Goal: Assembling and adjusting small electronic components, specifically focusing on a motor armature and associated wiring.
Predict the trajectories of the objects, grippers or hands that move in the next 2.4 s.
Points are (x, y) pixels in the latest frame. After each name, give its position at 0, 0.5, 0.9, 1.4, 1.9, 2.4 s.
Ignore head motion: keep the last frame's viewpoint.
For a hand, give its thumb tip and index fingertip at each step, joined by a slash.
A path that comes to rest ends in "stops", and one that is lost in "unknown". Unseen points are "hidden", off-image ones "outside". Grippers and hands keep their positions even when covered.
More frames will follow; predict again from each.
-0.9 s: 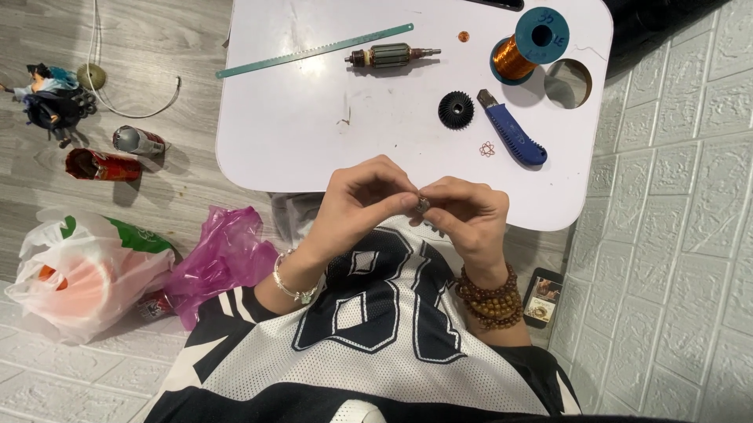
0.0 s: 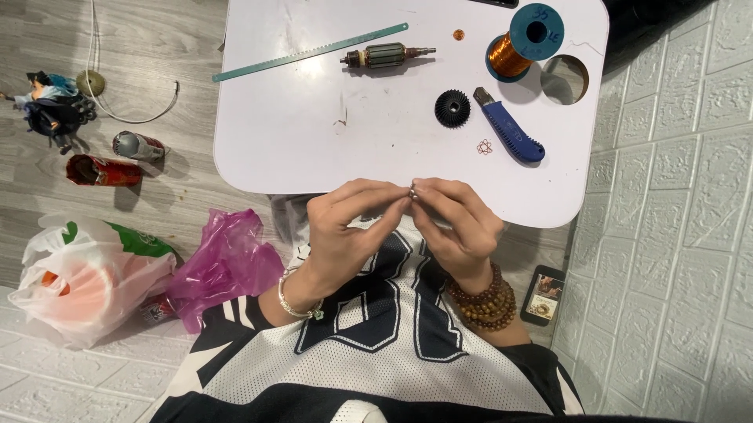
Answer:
small metal motor armature: (412, 194) (414, 192) (416, 192) (426, 198) (421, 181) (417, 178)
left hand: (406, 201)/(409, 193) (403, 197)/(411, 191) (402, 206)/(412, 195) (416, 203)/(423, 195) (406, 188)/(416, 179) (409, 184)/(414, 169)
right hand: (411, 196)/(415, 186) (415, 193)/(418, 185) (412, 201)/(415, 185) (425, 204)/(422, 184) (424, 188)/(418, 167) (422, 184)/(416, 160)

